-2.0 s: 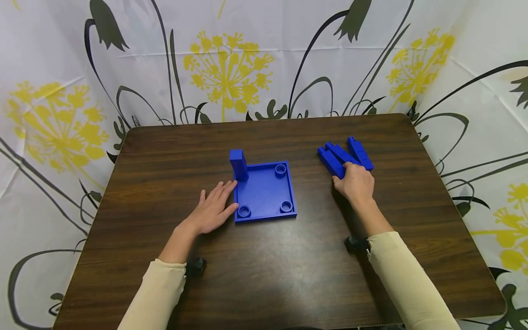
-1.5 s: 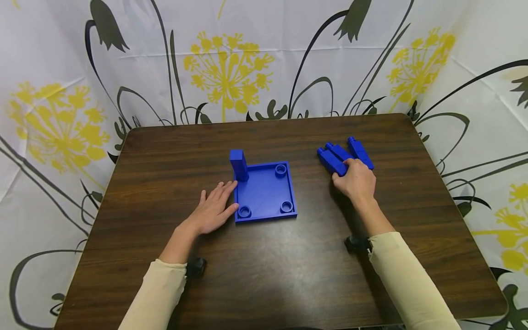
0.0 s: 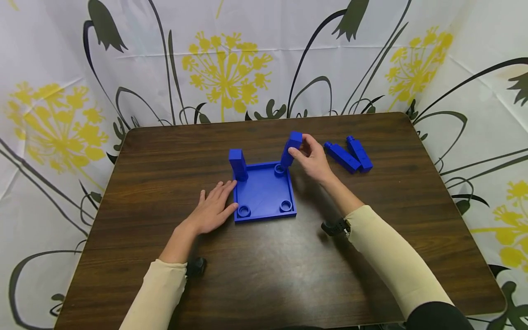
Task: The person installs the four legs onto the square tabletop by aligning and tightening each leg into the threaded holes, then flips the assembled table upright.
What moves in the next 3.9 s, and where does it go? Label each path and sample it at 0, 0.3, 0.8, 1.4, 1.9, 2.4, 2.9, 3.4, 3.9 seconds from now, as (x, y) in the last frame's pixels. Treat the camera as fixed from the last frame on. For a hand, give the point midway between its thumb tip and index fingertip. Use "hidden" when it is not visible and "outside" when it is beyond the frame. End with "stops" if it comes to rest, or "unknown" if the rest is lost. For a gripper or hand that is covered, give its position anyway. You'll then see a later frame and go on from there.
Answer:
blue square table leg: (291, 150) (284, 154) (280, 158) stops
right hand: (282, 145) (274, 148) (269, 150) stops

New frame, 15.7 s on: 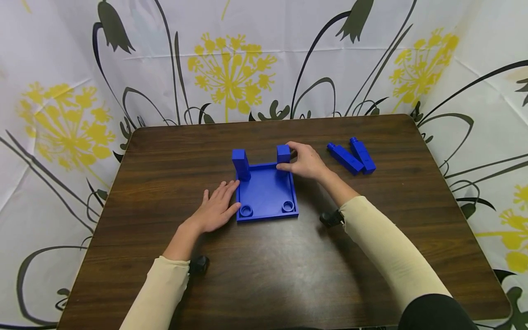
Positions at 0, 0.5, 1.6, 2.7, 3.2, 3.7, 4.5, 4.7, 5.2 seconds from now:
blue square table leg: (346, 159) (346, 159) (346, 159) (346, 159) (346, 159) (343, 155) (343, 155) (345, 153) (336, 145)
right hand: (269, 160) (269, 160) (271, 161) (272, 161) (323, 151) (337, 159) (338, 159) (335, 155) (323, 144)

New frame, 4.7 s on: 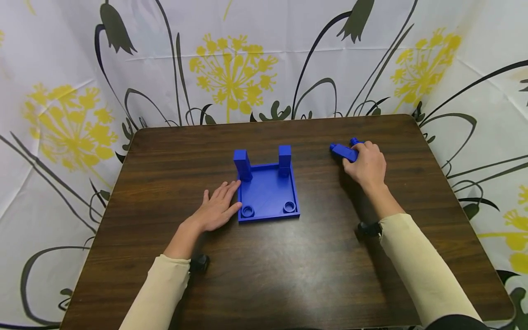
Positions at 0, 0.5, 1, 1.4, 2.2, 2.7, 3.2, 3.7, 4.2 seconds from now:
blue square table leg: (346, 153) (338, 146) (329, 140) (291, 159) (252, 195) (246, 201) stops
right hand: (336, 155) (325, 144) (316, 137) (277, 156) (235, 193) (229, 200) stops

